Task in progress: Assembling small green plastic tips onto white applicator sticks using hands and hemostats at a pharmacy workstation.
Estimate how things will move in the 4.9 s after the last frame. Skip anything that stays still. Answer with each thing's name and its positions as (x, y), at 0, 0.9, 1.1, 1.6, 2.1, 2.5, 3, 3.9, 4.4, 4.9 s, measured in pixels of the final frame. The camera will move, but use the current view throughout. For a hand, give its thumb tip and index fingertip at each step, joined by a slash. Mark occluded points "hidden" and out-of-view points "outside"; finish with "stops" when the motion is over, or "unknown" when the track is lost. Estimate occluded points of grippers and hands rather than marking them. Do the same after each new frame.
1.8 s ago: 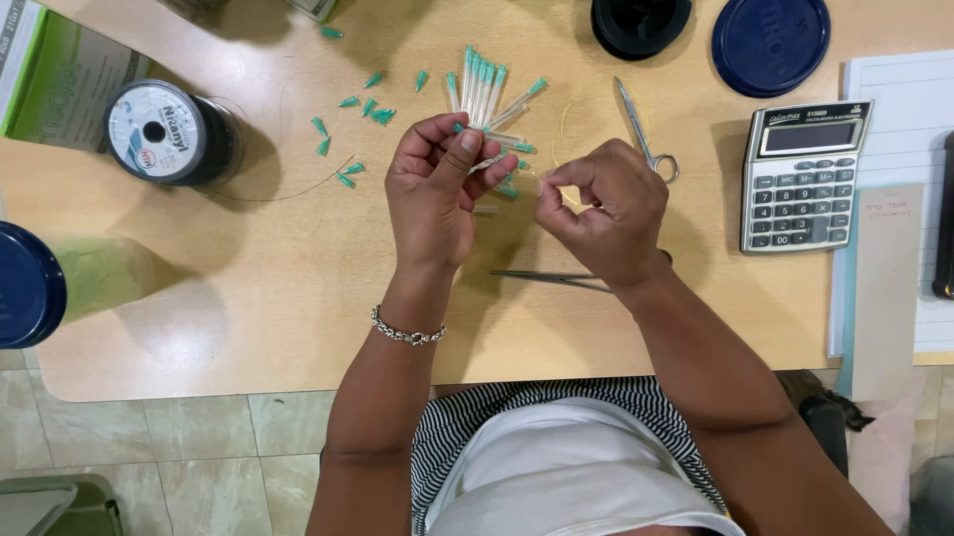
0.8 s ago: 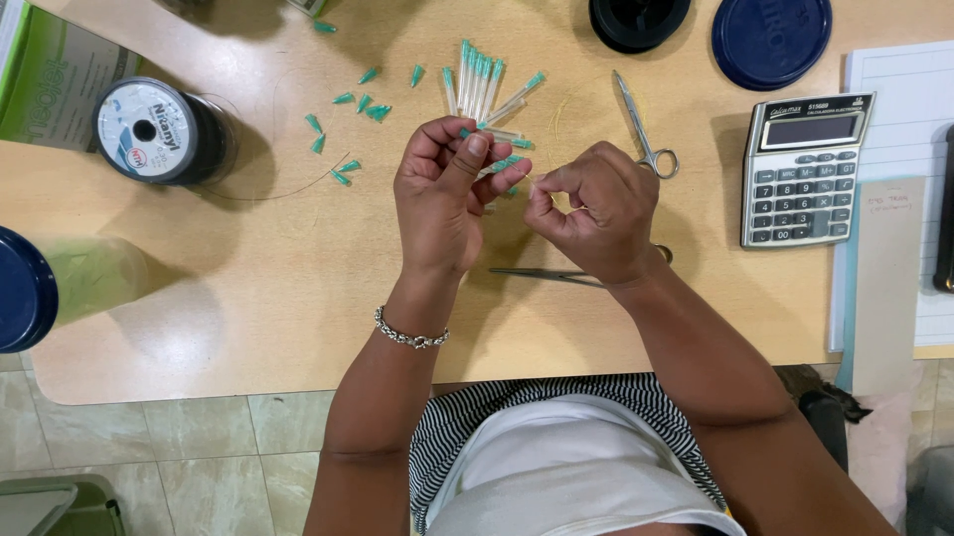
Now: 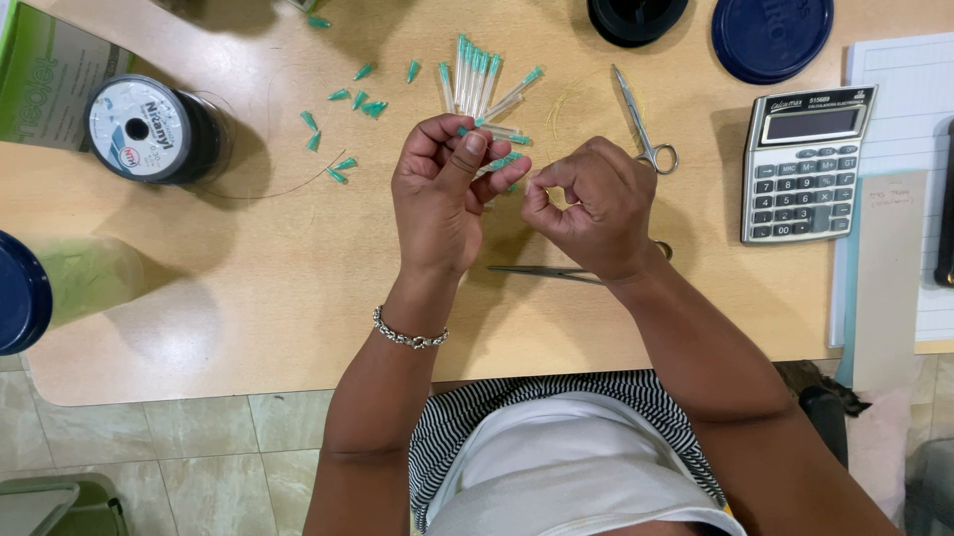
green plastic needle hub: (462, 131) (426, 122) (440, 126) (432, 122) (443, 125) (512, 150) (548, 177) (550, 177) (533, 166) (546, 179)
thin yellow thread: (553, 116) (546, 122) (542, 124) (543, 123) (543, 123) (544, 204) (560, 158) (569, 147) (548, 243) (596, 128)
left hand: (476, 133)/(467, 125) (438, 122)/(430, 114) (456, 127)/(444, 114) (452, 128)/(415, 98) (462, 132)/(425, 101) (524, 166)/(477, 104) (552, 192)/(532, 130) (554, 193)/(553, 167) (540, 182)/(539, 156) (552, 194)/(551, 170)
right hand: (540, 170)/(536, 179) (528, 166)/(536, 165) (519, 166)/(525, 166) (529, 165)/(532, 174) (532, 171)/(539, 159) (538, 170)/(544, 142) (571, 138)/(576, 133) (584, 124)/(589, 120) (582, 150)/(572, 119) (699, 45)/(690, 48)

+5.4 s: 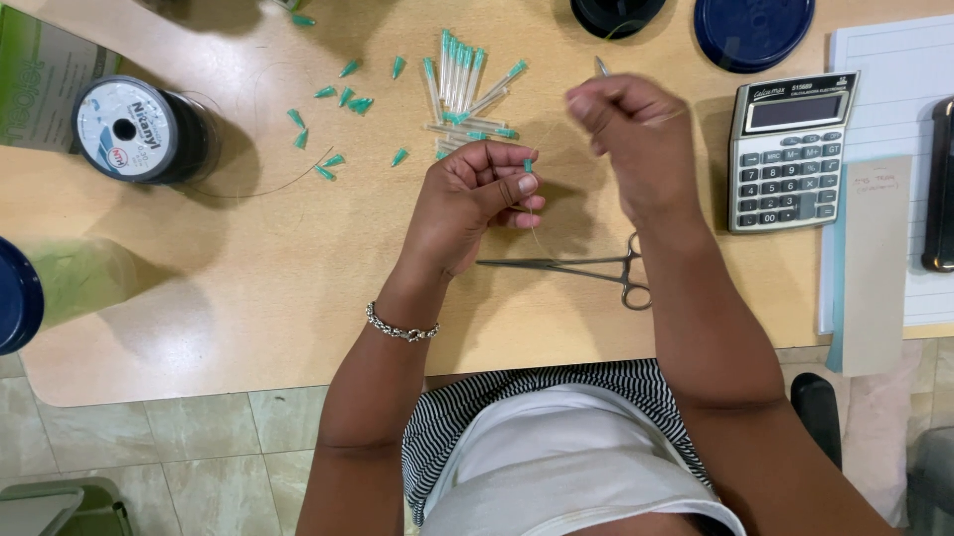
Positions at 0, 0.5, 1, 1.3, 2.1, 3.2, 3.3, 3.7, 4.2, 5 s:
steel hemostat clamp: (574, 266) (574, 266) (574, 266) (574, 266) (574, 266) (583, 249) (578, 242) (484, 199) (479, 191) (490, 183)
green plastic needle hub: (528, 165) (525, 165) (526, 165) (530, 167) (460, 123) hidden hidden hidden hidden hidden
thin yellow thread: (555, 127) (560, 123) (542, 138) (535, 152) hidden hidden hidden hidden hidden hidden
left hand: (533, 181)/(532, 158) (534, 177)/(530, 156) (535, 177)/(532, 156) (538, 179)/(534, 160) (452, 136)/(446, 128) (431, 114)/(416, 108) (431, 113)/(416, 109) (391, 103)/(378, 103) (418, 108)/(403, 108) (426, 114)/(434, 111)
right hand: (572, 102)/(575, 94) (581, 90)/(589, 88) (547, 127)/(553, 103) (535, 141)/(539, 135) (628, 264)/(591, 171) (632, 297)/(645, 263) (615, 311)/(632, 270) (500, 303)/(495, 267) (494, 294)/(497, 266) (492, 275)/(512, 261)

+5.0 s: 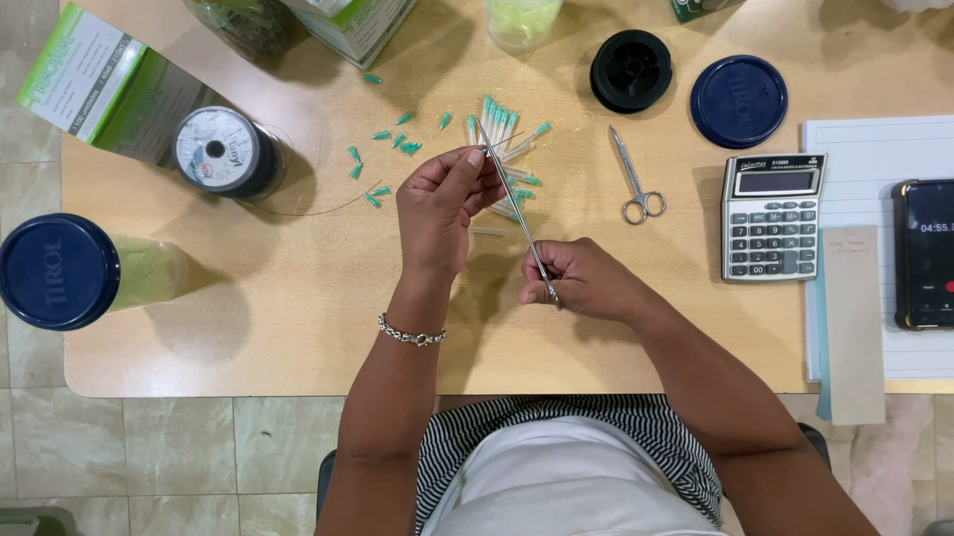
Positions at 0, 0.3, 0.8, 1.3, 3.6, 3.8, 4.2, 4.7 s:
steel hemostat clamp: (520, 219) (524, 222) (513, 211) (529, 233) (549, 294) stops
thin yellow thread: hidden hidden hidden hidden hidden (751, 107) (613, 109) (613, 101)
left hand: (477, 156)/(482, 154) (476, 161)/(487, 159) (476, 158)/(479, 160) (481, 160)/(490, 158) (354, 142)/(350, 130) (453, 147)/(426, 126) (554, 209)/(553, 218) (544, 205)/(543, 206)
right hand: (518, 297)/(534, 288) (543, 305)/(539, 307) (506, 284)/(540, 271) (534, 326)/(539, 289) (896, 90)/(899, 80) (608, 160)/(606, 163) (568, 193)/(576, 197) (570, 195)/(576, 170)

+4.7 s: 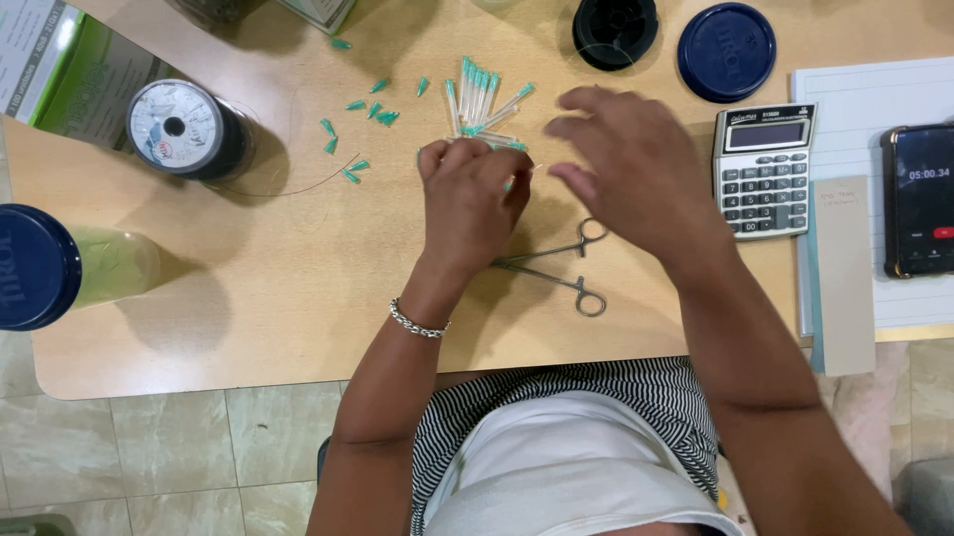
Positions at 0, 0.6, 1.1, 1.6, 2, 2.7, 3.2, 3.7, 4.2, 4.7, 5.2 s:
thin yellow thread: (596, 51) (546, 135) (557, 100) (559, 80) (562, 85) (560, 79) (561, 79) (556, 94) (557, 94) (553, 107) (539, 129)
thin metal needle: hidden (530, 166) (536, 176) (531, 174) (529, 169) (532, 171) (533, 171) (533, 172) (534, 172) (534, 172) (507, 157)
left hand: (528, 169)/(527, 170) (533, 178)/(520, 160) (540, 180)/(533, 169) (542, 187)/(533, 163) (543, 190)/(532, 162) (545, 192)/(534, 163) (544, 193)/(534, 163) (545, 194)/(535, 164) (544, 194)/(535, 164) (546, 195)/(535, 165) (526, 174)/(514, 151)
right hand: (555, 156)/(560, 128) (542, 158)/(574, 142) (545, 163)/(582, 144) (541, 168)/(577, 144) (552, 162)/(581, 146) (559, 157)/(586, 136) (553, 163)/(581, 144) (558, 160)/(585, 140) (556, 161)/(585, 141) (558, 157)/(589, 140) (560, 185)/(571, 160)

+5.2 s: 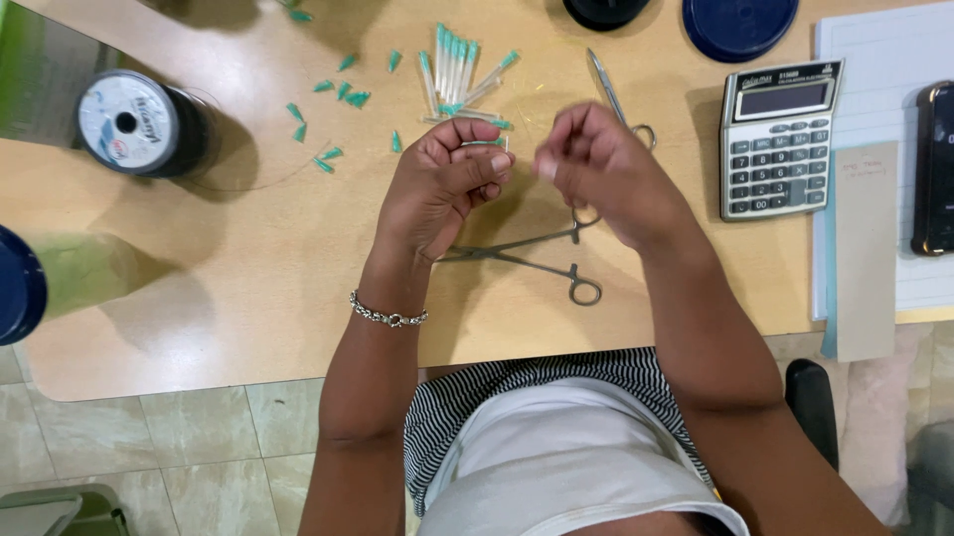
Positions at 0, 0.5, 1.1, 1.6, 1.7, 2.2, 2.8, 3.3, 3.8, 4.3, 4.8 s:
steel hemostat clamp: (528, 255) (522, 260) (565, 231) (508, 166) (511, 164) (514, 165) (507, 162) (511, 164) (506, 179) (504, 199) (521, 170)
thin yellow thread: (519, 112) (528, 93) (516, 88) (528, 67) (530, 66) (529, 85) (531, 91) (536, 96) (520, 99) (506, 93) (540, 93)
thin metal needle: (486, 144) (479, 133) (474, 125) (481, 128) (486, 129) (481, 133) (478, 133) (481, 131) (468, 122) (438, 106) (494, 136)
left hand: (506, 163)/(494, 136) (476, 142)/(473, 122) (470, 136)/(463, 119) (485, 137)/(476, 125) (487, 139)/(480, 127) (482, 140)/(479, 127) (478, 142)/(478, 130) (477, 135)/(474, 131) (466, 129)/(466, 122) (437, 114)/(432, 102) (496, 138)/(492, 133)
right hand: (543, 174)/(555, 145) (589, 291)/(581, 239) (568, 337)/(572, 277) (597, 248)/(501, 249) (607, 252)/(505, 254) (615, 245)/(523, 257) (562, 250)/(546, 264) (558, 248)/(540, 263) (588, 267)/(510, 274) (567, 292)/(526, 284) (636, 240)/(534, 269)

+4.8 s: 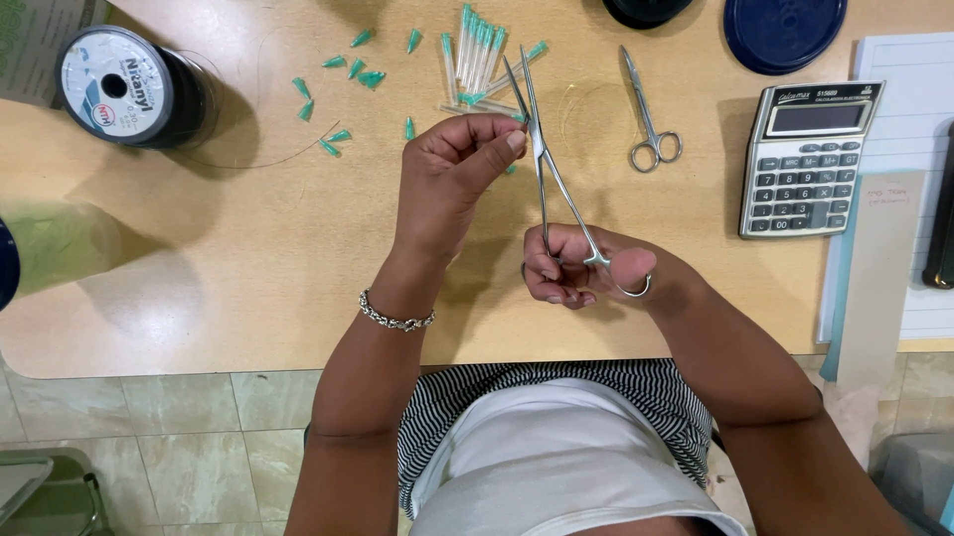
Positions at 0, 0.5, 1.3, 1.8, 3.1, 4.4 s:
steel hemostat clamp: (547, 170) (546, 171) (547, 173) (545, 171) (547, 172) (606, 232)
thin yellow thread: (578, 89) (577, 91) (579, 93) (576, 95) (576, 100) (573, 123)
thin metal needle: (523, 131) (521, 130) (521, 132) (518, 134) (519, 135) (547, 168)
left hand: (526, 134)/(521, 128) (524, 136)/(517, 129) (525, 138)/(521, 128) (519, 136)/(517, 123) (519, 139)/(517, 124) (544, 180)/(544, 164)
right hand: (666, 256)/(549, 273) (664, 242)/(566, 272) (652, 237)/(565, 276) (632, 244)/(579, 276) (631, 245)/(580, 278) (635, 333)/(648, 312)

